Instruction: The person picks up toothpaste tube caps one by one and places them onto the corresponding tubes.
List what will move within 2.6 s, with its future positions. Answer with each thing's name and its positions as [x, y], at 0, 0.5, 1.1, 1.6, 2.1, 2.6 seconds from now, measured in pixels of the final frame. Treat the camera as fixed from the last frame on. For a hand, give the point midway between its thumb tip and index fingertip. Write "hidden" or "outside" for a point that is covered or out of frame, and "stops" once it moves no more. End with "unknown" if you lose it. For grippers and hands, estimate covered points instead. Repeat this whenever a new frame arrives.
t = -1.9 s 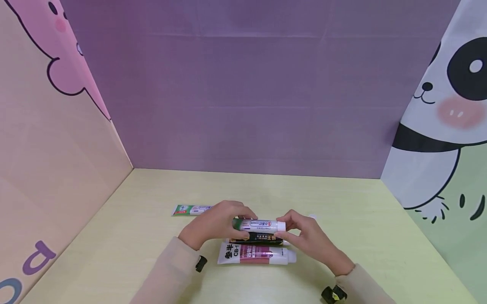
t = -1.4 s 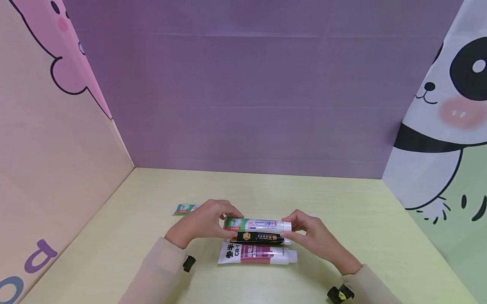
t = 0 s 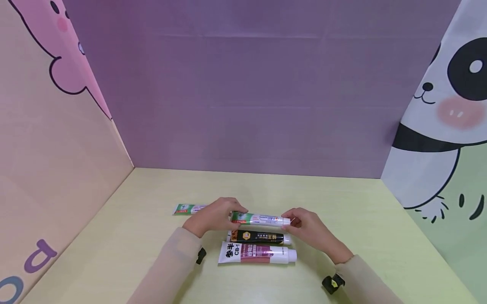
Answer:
left hand: [237, 218] [237, 219] [237, 220] [237, 220] [230, 215] [213, 209]
right hand: [275, 222] [275, 224] [273, 225] [275, 224] [279, 224] [286, 220]

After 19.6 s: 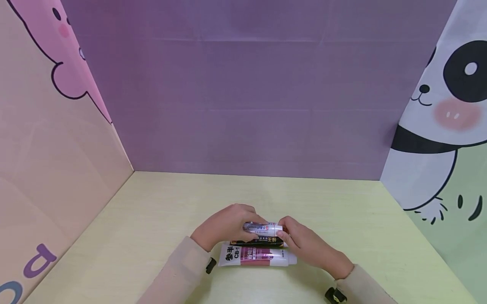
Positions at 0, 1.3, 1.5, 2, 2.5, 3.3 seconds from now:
green and white toothpaste tube: [255, 229] [258, 225] [259, 224] [259, 223] [259, 216] hidden
white toothpaste cap: [279, 231] [283, 227] [286, 226] [288, 225] [286, 217] hidden
left hand: [254, 228] [249, 225] [243, 224] [236, 222] [236, 214] unknown
right hand: [270, 230] [274, 227] [275, 227] [277, 226] [276, 217] unknown

